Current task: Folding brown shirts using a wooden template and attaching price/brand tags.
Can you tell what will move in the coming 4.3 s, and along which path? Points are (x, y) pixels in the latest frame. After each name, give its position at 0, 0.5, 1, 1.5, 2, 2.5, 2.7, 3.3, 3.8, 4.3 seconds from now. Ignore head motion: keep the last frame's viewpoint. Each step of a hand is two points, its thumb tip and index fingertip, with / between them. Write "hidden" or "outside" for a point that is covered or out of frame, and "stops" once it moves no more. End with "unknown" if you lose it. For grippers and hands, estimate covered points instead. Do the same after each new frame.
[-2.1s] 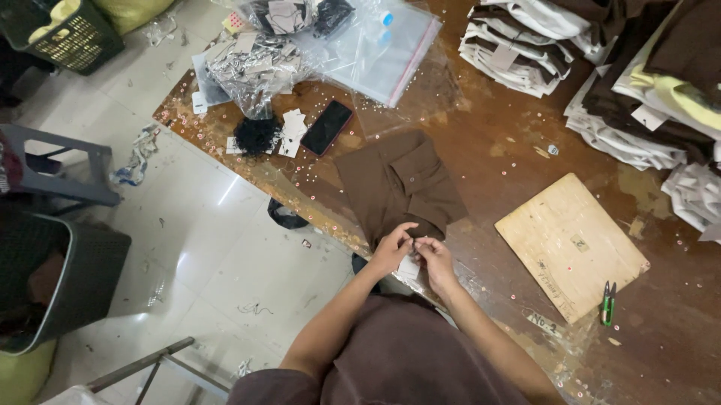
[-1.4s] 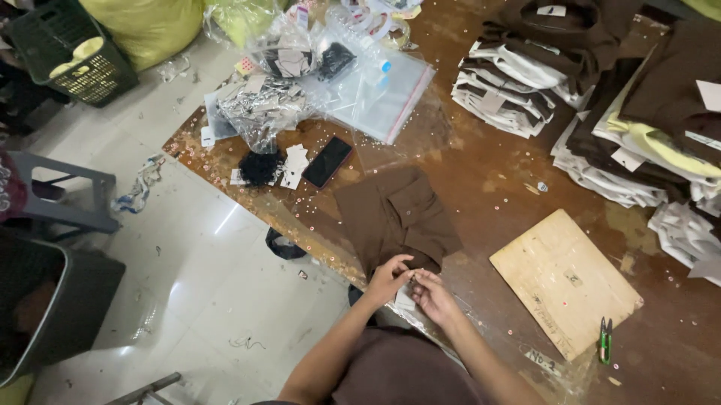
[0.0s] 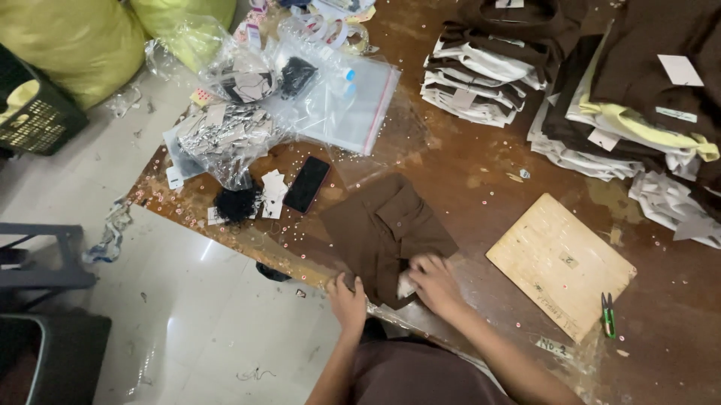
brown shirt: (389, 236) (381, 236) (495, 22) outside outside outside outside outside outside hidden
white paper hang tag: (406, 286) (402, 270) (474, 65) outside outside outside outside outside outside hidden
left hand: (356, 279)/(343, 274) (391, 266)/(372, 263) (471, 30)/outside outside outside outside (512, 5)/outside (464, 150)/(462, 118) (494, 352)/(520, 344) outside
right hand: (417, 283)/(416, 285) (405, 225)/(405, 221) (552, 14)/(594, 19) outside outside outside outside (499, 183)/(514, 164) (486, 353)/(508, 339) outside

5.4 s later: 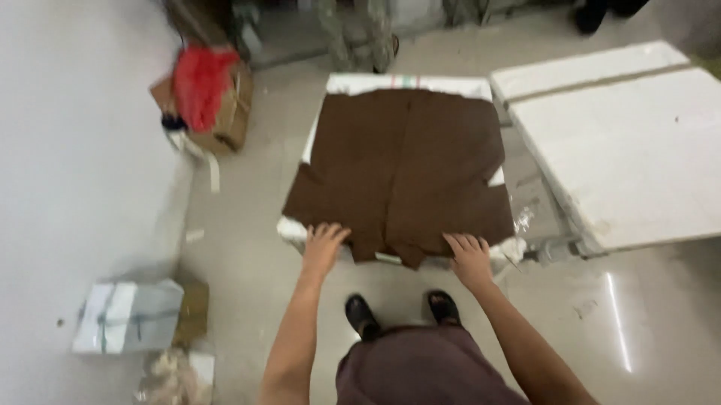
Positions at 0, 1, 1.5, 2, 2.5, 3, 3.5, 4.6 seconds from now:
brown shirt: (400, 174) (486, 225) (659, 391) outside outside outside outside outside
left hand: (340, 247)/(347, 231) (499, 215)/(504, 210) outside outside outside outside outside outside
right hand: (453, 261)/(447, 235) (647, 354)/(640, 345) outside outside outside unknown

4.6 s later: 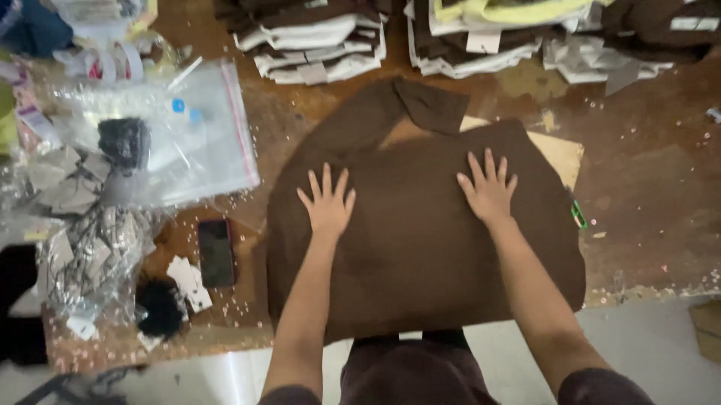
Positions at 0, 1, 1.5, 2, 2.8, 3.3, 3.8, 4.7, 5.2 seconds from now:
brown shirt: (422, 231) (422, 231) (422, 231) (422, 231) (422, 231) (422, 231) (422, 231) (434, 268) (416, 222)
wooden template board: (554, 155) (564, 155) (635, 142) (490, 225) (487, 195) (299, 282) (293, 270) stops
left hand: (354, 194)/(347, 173) (474, 221)/(460, 199) (459, 219)/(448, 193) (330, 235)/(318, 212) (301, 259)/(292, 240) (262, 328)/(248, 312) (254, 336)/(245, 327) (298, 365)/(281, 343) (360, 314)/(359, 289)
right hand: (460, 181)/(471, 159) (579, 186)/(581, 192) (620, 226)/(629, 212) (553, 223)/(556, 221) (551, 216)/(551, 217) (354, 280)/(363, 255) (549, 333)/(556, 335) (539, 331)/(542, 320) (402, 315)/(407, 291)

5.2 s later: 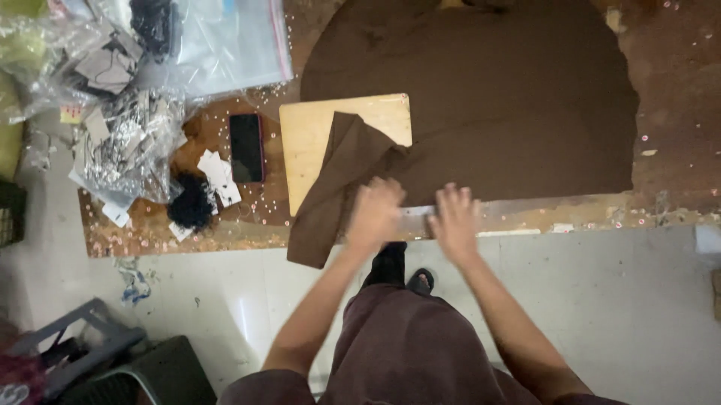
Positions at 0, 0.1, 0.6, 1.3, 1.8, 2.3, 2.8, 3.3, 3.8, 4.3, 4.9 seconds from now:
brown shirt: (462, 118) (465, 116) (471, 115) (471, 119) (461, 120) (470, 119) (467, 95) (468, 145) (465, 148) (459, 142) (457, 143)
left hand: (394, 209)/(396, 184) (426, 227)/(423, 195) (423, 220)/(423, 195) (343, 229)/(333, 232) (364, 202)/(351, 188) (339, 165)/(332, 162) (345, 32)/(324, 21) (338, 144)/(336, 139) (340, 154)/(333, 146) (327, 153)/(332, 149) (348, 180)/(337, 156)
right hand: (436, 215)/(443, 191) (418, 219)/(421, 193) (599, 191)/(636, 182) (445, 205)/(432, 165) (489, 42)/(497, 44) (565, 119)/(586, 118) outside (575, 153)/(573, 144) (479, 33)/(491, 40) (459, 193)/(462, 184) (379, 87)/(385, 68)

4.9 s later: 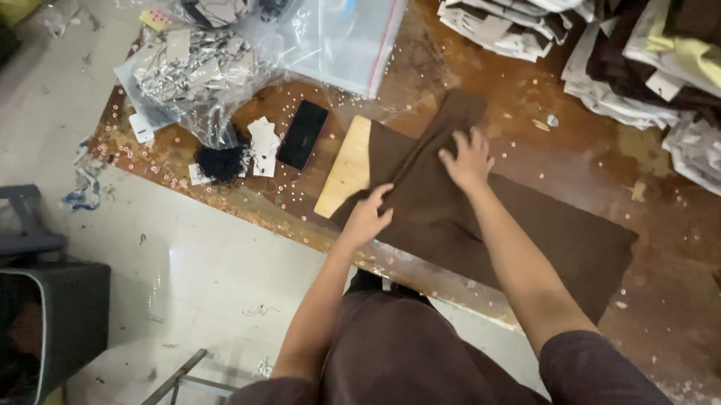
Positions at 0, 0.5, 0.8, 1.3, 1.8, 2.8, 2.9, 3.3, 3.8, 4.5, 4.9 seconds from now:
brown shirt: (479, 219) (486, 223) (486, 223) (486, 223) (486, 223) (486, 223) (486, 223) (486, 223) (486, 223) (517, 238) (518, 244)
left hand: (392, 210)/(391, 185) (452, 241)/(452, 215) (463, 239)/(458, 215) (572, 297)/(586, 279) (610, 329)/(591, 299) (595, 339)/(592, 309) (593, 344)/(594, 309) (591, 336)/(600, 312) (616, 354)/(629, 330) (619, 354)/(632, 330) (591, 325)/(562, 315)
right hand: (450, 145)/(462, 133) (443, 166)/(454, 146) (573, 235)/(588, 217) (620, 261)/(626, 238) (610, 274)/(613, 248) (612, 276)/(614, 248) (613, 277)/(615, 249) (618, 283)/(622, 255) (651, 301)/(655, 273) (640, 267)/(632, 250) (634, 262)/(620, 250)

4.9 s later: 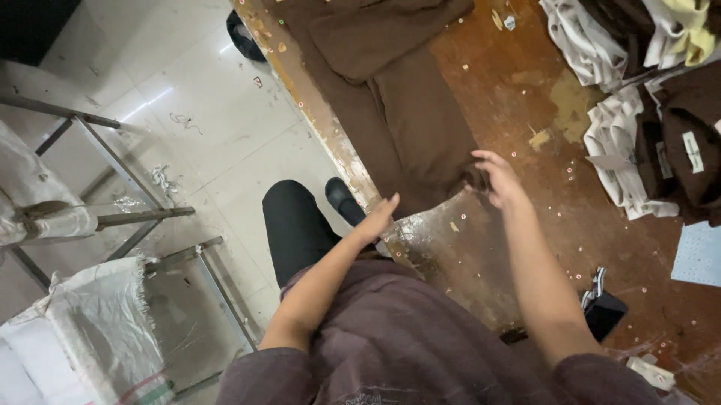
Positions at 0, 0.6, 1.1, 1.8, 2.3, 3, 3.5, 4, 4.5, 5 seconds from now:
brown shirt: (394, 101) (388, 104) (387, 94) (387, 94) (387, 94) (377, 84) (360, 38) (341, 13) outside (328, 4)
left hand: (401, 194)/(394, 199) (380, 187)/(372, 180) (421, 230)/(429, 197) (417, 233)/(427, 195) (397, 245)/(412, 195) (383, 208)/(401, 185) (353, 80)/(355, 97) (293, 5)/(298, 18) outside outside
right hand: (476, 166)/(474, 153) (466, 158)/(471, 141) (432, 202)/(429, 178) (435, 208)/(433, 181) (444, 202)/(434, 183) (429, 171)/(427, 169) (387, 52)/(391, 59) outside outside outside

